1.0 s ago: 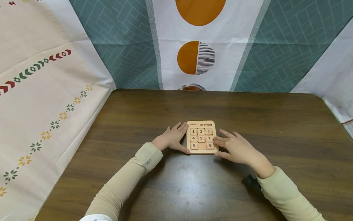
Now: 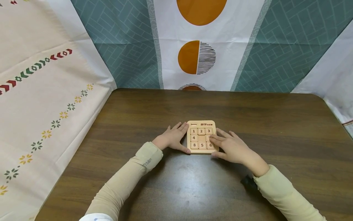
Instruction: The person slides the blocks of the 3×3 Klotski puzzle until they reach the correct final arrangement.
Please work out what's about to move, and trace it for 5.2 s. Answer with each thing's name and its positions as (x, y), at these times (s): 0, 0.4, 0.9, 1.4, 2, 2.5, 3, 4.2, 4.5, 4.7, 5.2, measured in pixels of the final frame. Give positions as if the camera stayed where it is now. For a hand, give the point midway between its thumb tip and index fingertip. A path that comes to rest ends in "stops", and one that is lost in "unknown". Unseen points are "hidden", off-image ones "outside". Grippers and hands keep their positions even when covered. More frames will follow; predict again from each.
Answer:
wooden number 5 tile: (202, 145) (202, 145) (202, 145) (202, 145) (207, 145) (210, 145) hidden hidden hidden hidden hidden
wooden number 6 tile: (211, 145) (210, 145) (210, 144) (210, 138) stops
wooden number 7 tile: (209, 138) (202, 138) (202, 138) (202, 138) (202, 138) (202, 145) (202, 145) (202, 146) (202, 146) (202, 145) (195, 145)
wooden number 8 tile: (195, 145) (195, 145) (195, 145) (195, 145) (195, 145) (195, 145) (195, 145) (194, 139) stops
right hand: (208, 148) (202, 147) (208, 151) (202, 153) (204, 150) (203, 158) (202, 154) (195, 149) (199, 151) (201, 154) (199, 149)

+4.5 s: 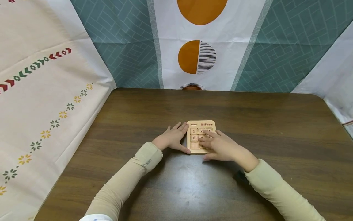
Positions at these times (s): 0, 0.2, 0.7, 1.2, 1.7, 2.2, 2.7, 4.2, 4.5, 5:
wooden number 4 tile: (202, 138) (202, 138) (201, 139) (201, 145) (198, 146) stops
wooden number 5 tile: hidden hidden hidden hidden hidden hidden hidden (210, 145) (203, 146) (203, 145)
wooden number 7 tile: (202, 146) (202, 145) (195, 145) (195, 145) (195, 145) (195, 145) (194, 138) (198, 139) stops
wooden number 8 tile: (194, 138) (194, 138) (194, 138) (194, 138) (198, 138) (202, 138) stops
right hand: (199, 151) (201, 155) (199, 149) (202, 156) (198, 148) (197, 153) (197, 149) (210, 154) (205, 155) (210, 153)

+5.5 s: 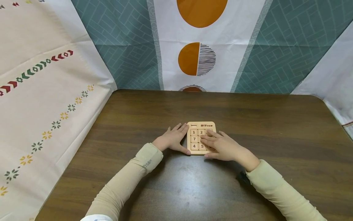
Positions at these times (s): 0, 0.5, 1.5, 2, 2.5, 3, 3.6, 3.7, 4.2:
wooden number 4 tile: (194, 146) (194, 146) (195, 147) (194, 139) stops
wooden number 5 tile: (202, 146) (202, 146) (202, 146) (202, 146) (203, 146) (196, 146) stops
wooden number 7 tile: (194, 139) (194, 139) (194, 139) (194, 139) (194, 139) (194, 139) (202, 146) stops
wooden number 8 tile: (202, 139) (209, 140) hidden hidden (210, 139) stops
right hand: (202, 148) (207, 148) (196, 156) (195, 149) (203, 154) (197, 157) (202, 157) (202, 159) (210, 150)

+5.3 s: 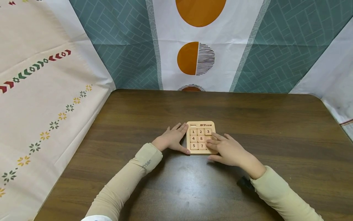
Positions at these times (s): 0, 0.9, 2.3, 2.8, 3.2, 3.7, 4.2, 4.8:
wooden number 4 tile: (194, 139) (194, 139) (194, 138) (201, 139) stops
wooden number 5 tile: (194, 145) (194, 145) (194, 145) (194, 145) (194, 139) stops
wooden number 8 tile: (201, 139) (201, 139) (201, 139) (201, 139) (201, 139) (202, 146) stops
right hand: (205, 152) (206, 157) (194, 149) (198, 153) (195, 149) (203, 155) (197, 156) (200, 156)

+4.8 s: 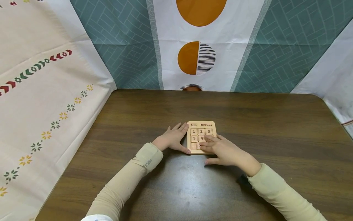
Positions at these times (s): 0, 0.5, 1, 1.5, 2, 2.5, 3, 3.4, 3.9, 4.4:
wooden number 4 tile: (202, 138) (202, 138) (202, 138) (199, 139) (194, 139) stops
wooden number 5 tile: (194, 138) (194, 138) (194, 146) stops
wooden number 6 tile: (209, 138) (209, 138) (209, 138) (209, 139) (209, 139) (202, 139) (202, 139) (202, 139) (202, 146) (202, 146)
wooden number 7 tile: hidden hidden hidden hidden (210, 146) (210, 142) (210, 140) (209, 138) (209, 138) (206, 139)
wooden number 8 tile: (201, 146) (203, 146) (203, 146) (203, 146) (203, 146) (203, 146) (203, 146) (210, 146) (210, 145) (209, 143)
right hand: (200, 156) (199, 150) (196, 157) (197, 149) (206, 147) (206, 150) (204, 151) (208, 155) (202, 157) (205, 148)

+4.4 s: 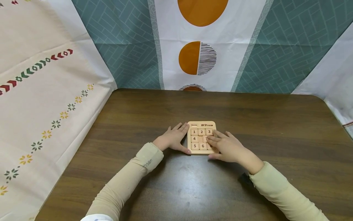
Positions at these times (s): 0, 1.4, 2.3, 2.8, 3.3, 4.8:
wooden number 4 tile: (194, 139) (194, 139) (194, 139) (199, 139) (202, 139) (202, 139)
wooden number 5 tile: (195, 146) (195, 146) (195, 146) (195, 146) (195, 146) (195, 139)
wooden number 6 tile: (203, 146) (210, 146) hidden hidden hidden (211, 146)
wooden number 7 tile: (207, 139) (200, 146) stops
right hand: (206, 148) (207, 153) (203, 150) (199, 148) (196, 155) (209, 154)

